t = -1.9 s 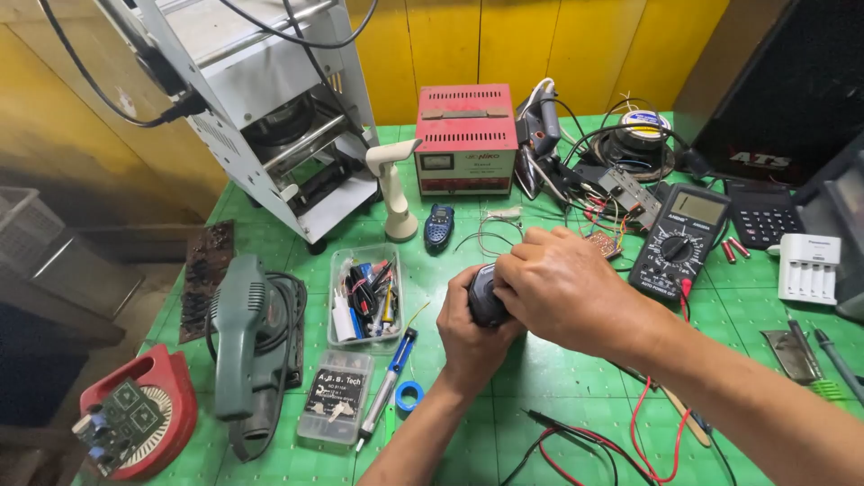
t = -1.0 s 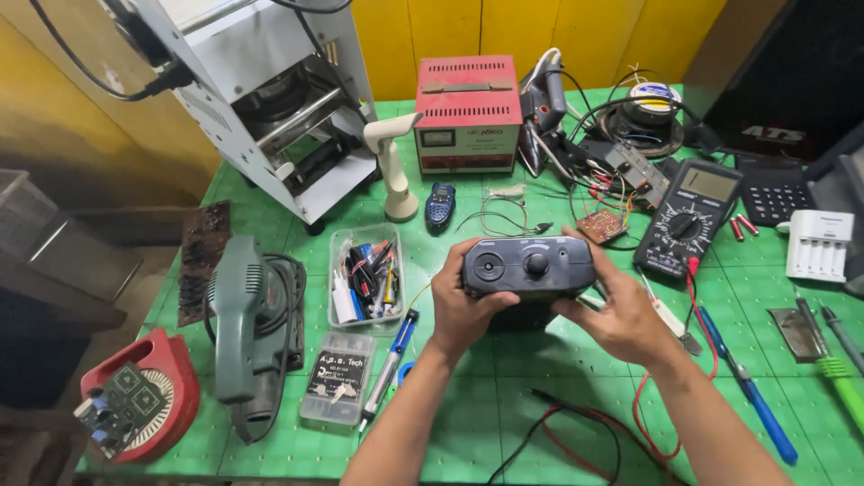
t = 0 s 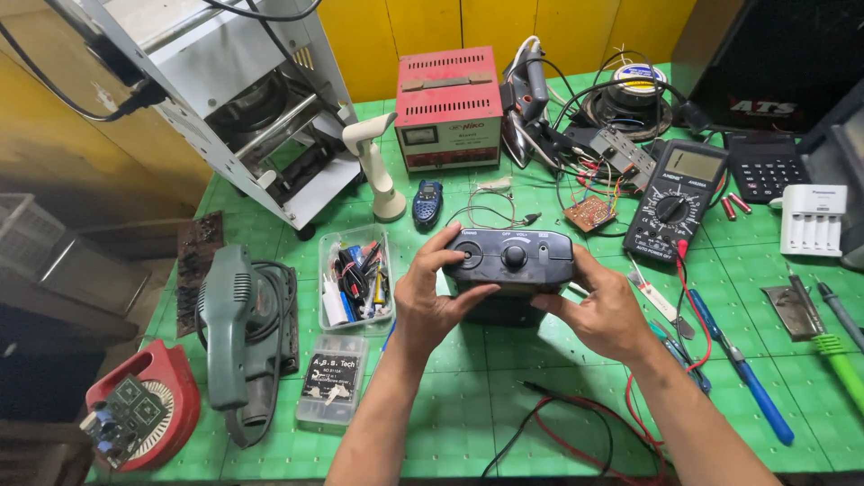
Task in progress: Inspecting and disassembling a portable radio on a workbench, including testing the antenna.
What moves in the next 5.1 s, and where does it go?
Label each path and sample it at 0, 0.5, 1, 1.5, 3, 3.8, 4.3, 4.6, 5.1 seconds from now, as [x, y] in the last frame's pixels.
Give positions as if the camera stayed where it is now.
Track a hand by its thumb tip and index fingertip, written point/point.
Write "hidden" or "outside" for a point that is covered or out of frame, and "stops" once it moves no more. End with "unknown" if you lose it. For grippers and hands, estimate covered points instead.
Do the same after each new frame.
black portable radio: [508, 269] [512, 270] [510, 269] [538, 276] [506, 266] [495, 263] stops
white cotton swab: [637, 269] [637, 269] [637, 269] [637, 269] hidden hidden hidden hidden [621, 235]
left hand: [498, 283]/[464, 254] [523, 300]/[490, 240] [519, 288]/[492, 228] [557, 300]/[538, 233] [511, 283]/[475, 228] [502, 281]/[464, 229] stops
right hand: [534, 301]/[542, 248] [532, 300]/[540, 250] [531, 300]/[538, 250] [534, 303]/[539, 258] [605, 257]/[591, 242] [618, 291]/[622, 290] [617, 296]/[622, 290] [615, 296]/[615, 289] [634, 224]/[627, 216]

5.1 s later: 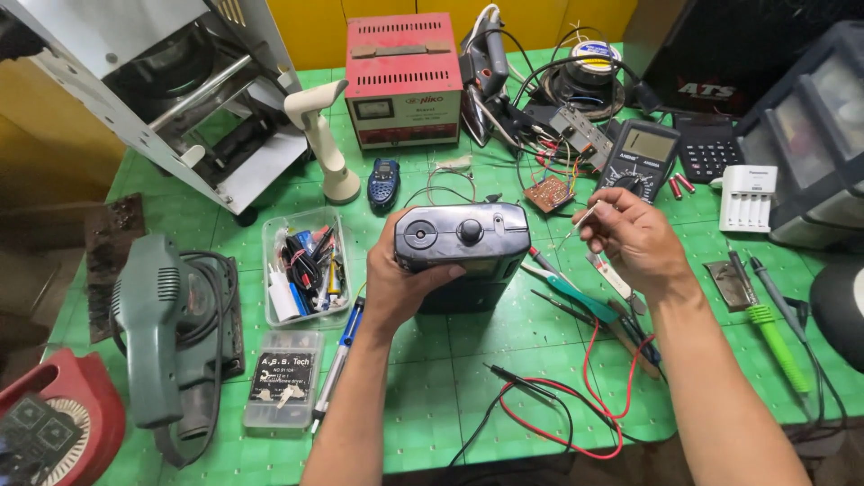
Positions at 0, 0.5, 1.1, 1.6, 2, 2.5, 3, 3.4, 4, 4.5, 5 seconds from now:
white cotton swab: [585, 217] [573, 230] [593, 243] [570, 219] [535, 182] [513, 190] [502, 202] [519, 202] [516, 195] [539, 168] [515, 196]
right hand: [598, 206]/[590, 198] [574, 234]/[569, 228] [572, 283]/[583, 282] [575, 246]/[580, 241] [532, 194]/[523, 175] [509, 197]/[506, 187] [499, 208]/[500, 206] [505, 216]/[510, 210] [499, 214]/[506, 209] [526, 181]/[509, 184] [533, 202]/[511, 208]

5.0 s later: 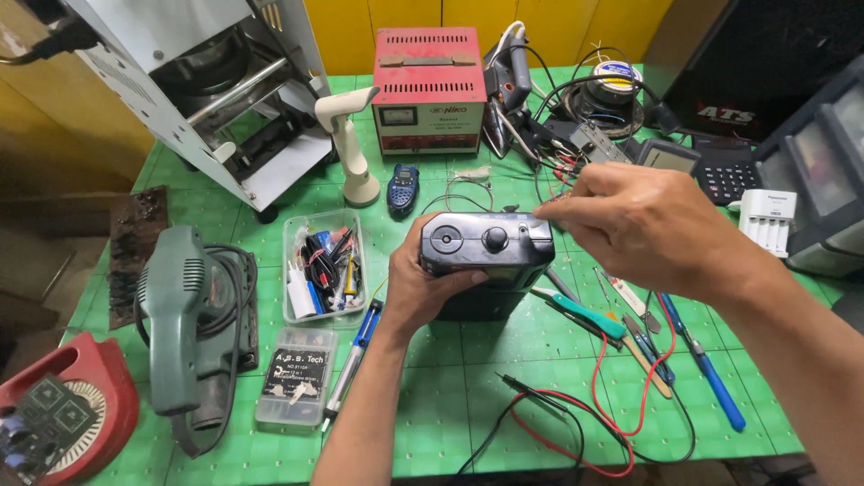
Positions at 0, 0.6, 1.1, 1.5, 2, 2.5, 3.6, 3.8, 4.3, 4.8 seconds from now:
white cotton swab: [545, 205] [529, 226] [527, 228] [534, 221] [529, 225] [532, 218] [528, 220] [524, 219] [514, 224] [504, 229]
right hand: [561, 213]/[538, 217] [533, 222]/[532, 218] [532, 214]/[561, 222] [534, 217]/[544, 215] [536, 216]/[547, 212] [530, 215]/[542, 208] [534, 212]/[535, 210] [526, 214]/[540, 211] [496, 213]/[491, 212] [480, 212]/[482, 212]

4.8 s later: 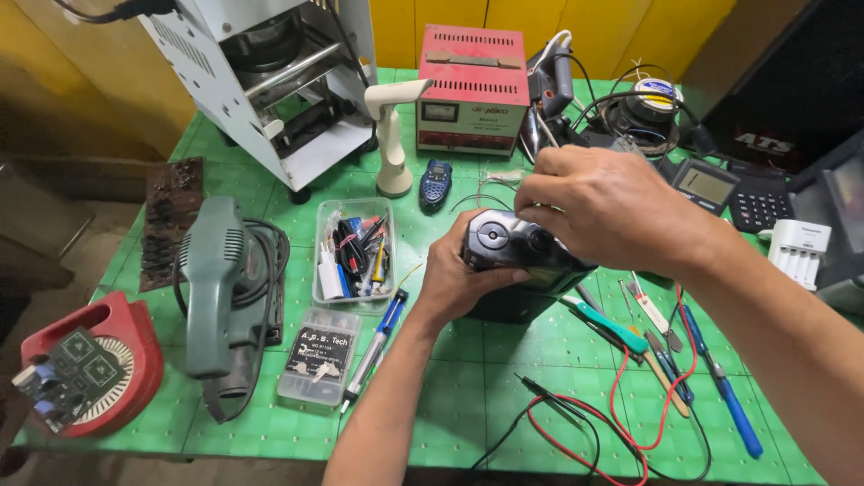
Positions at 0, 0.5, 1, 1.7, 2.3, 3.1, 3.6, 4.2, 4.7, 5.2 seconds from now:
white cotton swab: [549, 231] [539, 235] [531, 181] [529, 183] [506, 253] [517, 254] [506, 251] [503, 249] [515, 237] [516, 224]
left hand: [525, 275]/[496, 218] [526, 273]/[497, 218] [517, 266]/[497, 214] [516, 258]/[494, 206] [516, 260]/[492, 205] [517, 262]/[495, 205] [484, 249]/[495, 205] [485, 249]/[494, 205] [484, 247]/[495, 205] [495, 255]/[494, 206]
right hand: [527, 211]/[527, 212] [547, 233]/[550, 224] [560, 206]/[531, 204] [528, 259]/[521, 206] [523, 247]/[489, 244] [524, 250]/[507, 248] [512, 252]/[517, 247] [510, 250]/[520, 246] [496, 246]/[517, 228] [530, 223]/[521, 217]

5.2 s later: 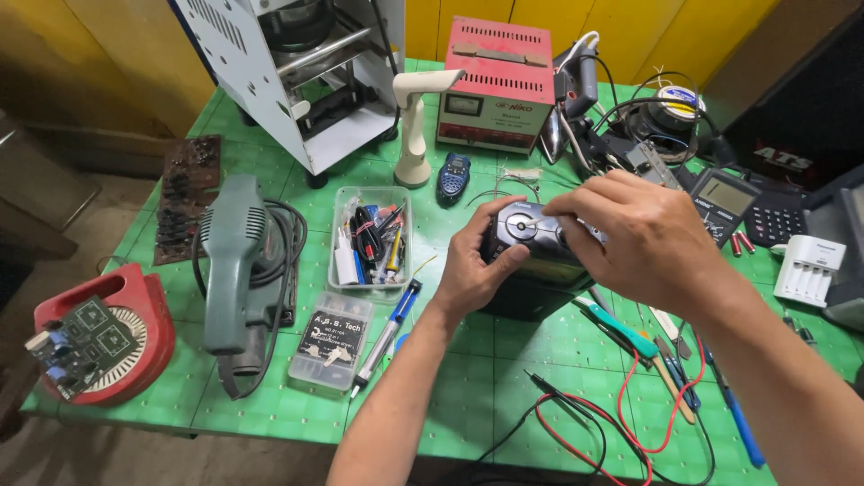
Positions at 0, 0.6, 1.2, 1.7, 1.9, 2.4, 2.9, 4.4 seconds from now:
white cotton swab: [547, 220] [542, 231] [521, 234] [555, 208] [558, 209] [571, 211] [541, 232] [541, 217]
right hand: [561, 219]/[552, 213] [547, 222]/[567, 232] [527, 227]/[527, 227] [530, 211]/[529, 205] [532, 209]/[526, 206] [559, 220]/[564, 215] [546, 227]/[577, 236] [537, 211]/[546, 212]

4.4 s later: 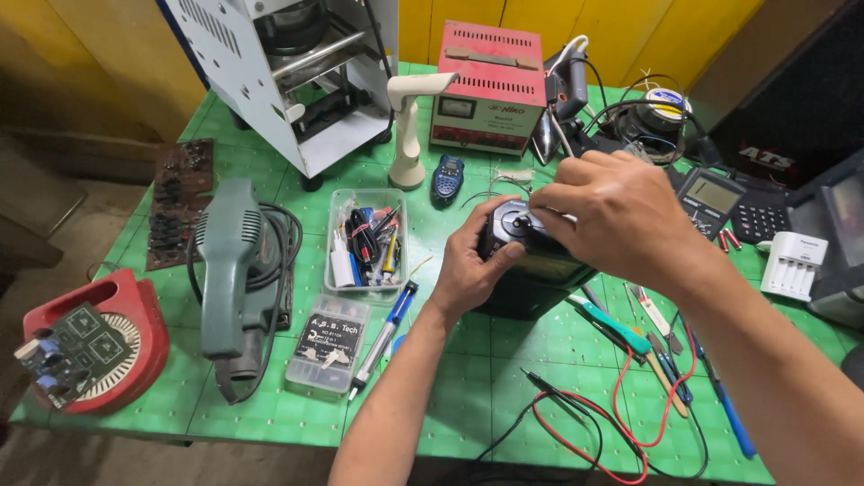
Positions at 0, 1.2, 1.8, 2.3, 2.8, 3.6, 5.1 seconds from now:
black portable radio: [531, 251] [532, 253] [530, 253] [530, 253] [526, 252] [552, 249] [543, 248]
white cotton swab: [535, 216] [556, 217] [534, 222] [554, 217] [558, 224] [628, 214] [575, 132]
right hand: [531, 211]/[540, 211] [530, 214]/[531, 211] [537, 215]/[567, 223] [527, 208]/[543, 211] [525, 222]/[532, 221] [642, 217]/[640, 217] [569, 202]/[571, 207]

